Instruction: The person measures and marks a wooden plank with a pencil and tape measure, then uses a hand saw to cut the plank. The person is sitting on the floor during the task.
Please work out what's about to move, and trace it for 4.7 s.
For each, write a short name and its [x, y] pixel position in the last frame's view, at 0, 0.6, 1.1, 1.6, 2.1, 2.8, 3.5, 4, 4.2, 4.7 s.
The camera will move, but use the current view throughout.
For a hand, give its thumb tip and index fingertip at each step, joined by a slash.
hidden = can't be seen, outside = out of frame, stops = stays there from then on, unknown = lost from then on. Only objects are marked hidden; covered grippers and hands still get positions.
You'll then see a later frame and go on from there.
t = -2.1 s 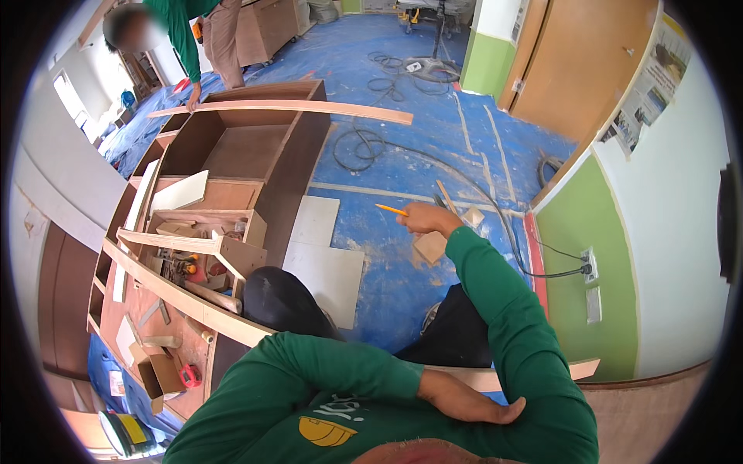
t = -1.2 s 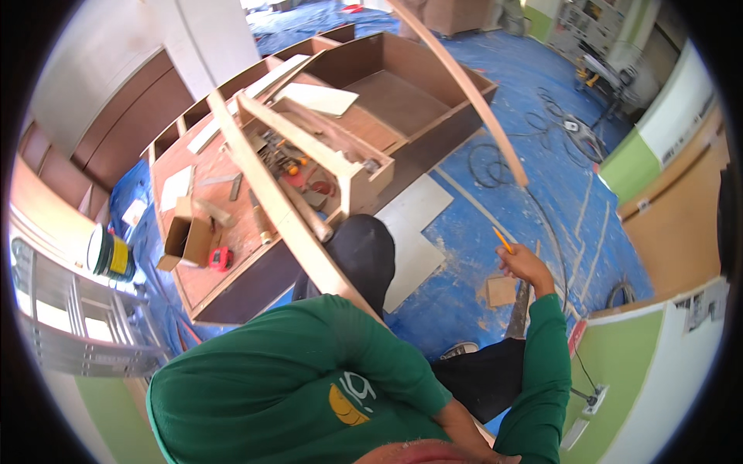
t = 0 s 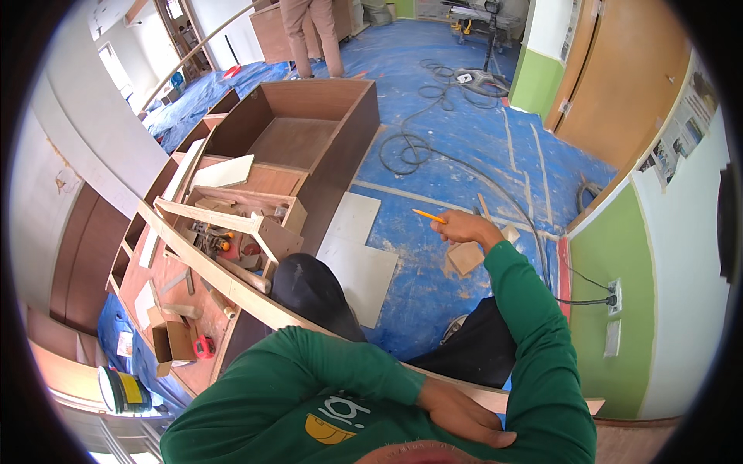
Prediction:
yellow pencil: [431, 217] [426, 218] [431, 221] [442, 224] [443, 231] [436, 232] [422, 238] [425, 235] [426, 228] [436, 220]
left hand: [511, 442]/[494, 453] [498, 439]/[461, 441] [486, 449]/[505, 438] [431, 265]/[430, 266] [414, 307]/[409, 291] [406, 312]/[403, 297] [404, 321]/[402, 305] [406, 313]/[407, 300] [440, 275]/[443, 270] [556, 430]/[601, 398]
right hand: [431, 224]/[439, 234] [426, 226]/[435, 233] [431, 228]/[440, 237] [441, 231]/[450, 237] [442, 239]/[450, 244] [437, 239]/[443, 242] [429, 241]/[431, 242] [429, 242]/[438, 249] [430, 235]/[438, 242] [438, 229]/[447, 236]

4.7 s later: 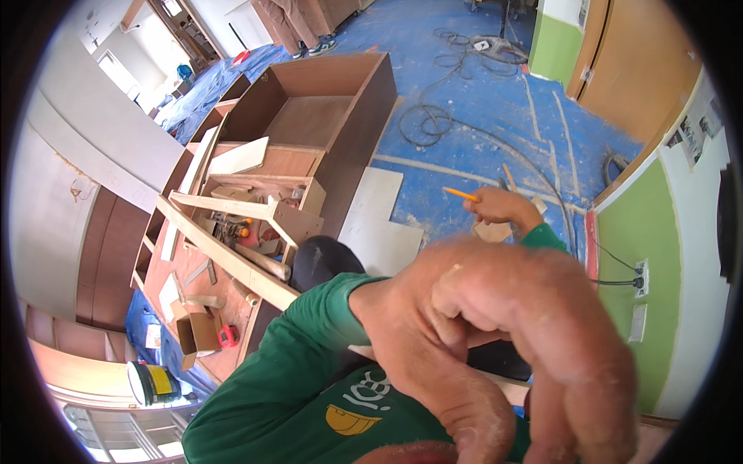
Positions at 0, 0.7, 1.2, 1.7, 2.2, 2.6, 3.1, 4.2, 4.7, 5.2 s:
yellow pencil: [462, 195] [484, 205] [483, 198] [474, 13] [271, 88] [199, 136] [511, 173] [486, 201] stops
left hand: outside/[623, 452] [539, 445]/[590, 449] [428, 254]/[432, 240] [428, 275]/[428, 258] [436, 271]/[432, 256] [434, 268]/[430, 254] [430, 282]/[430, 266] [427, 291]/[427, 274] stops
right hand: [464, 205]/[473, 212] [491, 214]/[501, 223] [482, 204]/[488, 209] [493, 35]/[490, 13] [295, 93]/[275, 84] [221, 126]/[194, 127] [506, 187]/[501, 178] [499, 212]/[492, 204] stops

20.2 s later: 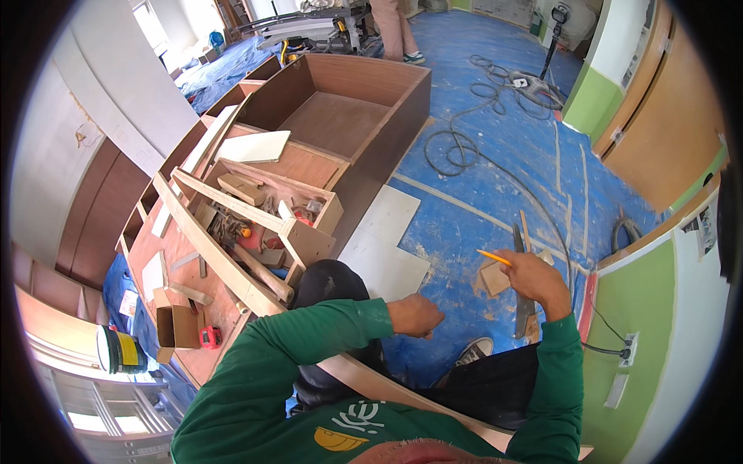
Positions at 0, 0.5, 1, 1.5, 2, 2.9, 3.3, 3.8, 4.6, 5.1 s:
left hand: [426, 337]/[428, 320] [426, 337]/[428, 321] [428, 337]/[428, 321] [428, 336]/[429, 320] [428, 337]/[428, 321] [430, 337]/[428, 323] [428, 337]/[430, 320] [460, 323]/[468, 316] [496, 435]/[527, 434] outside/[512, 459]

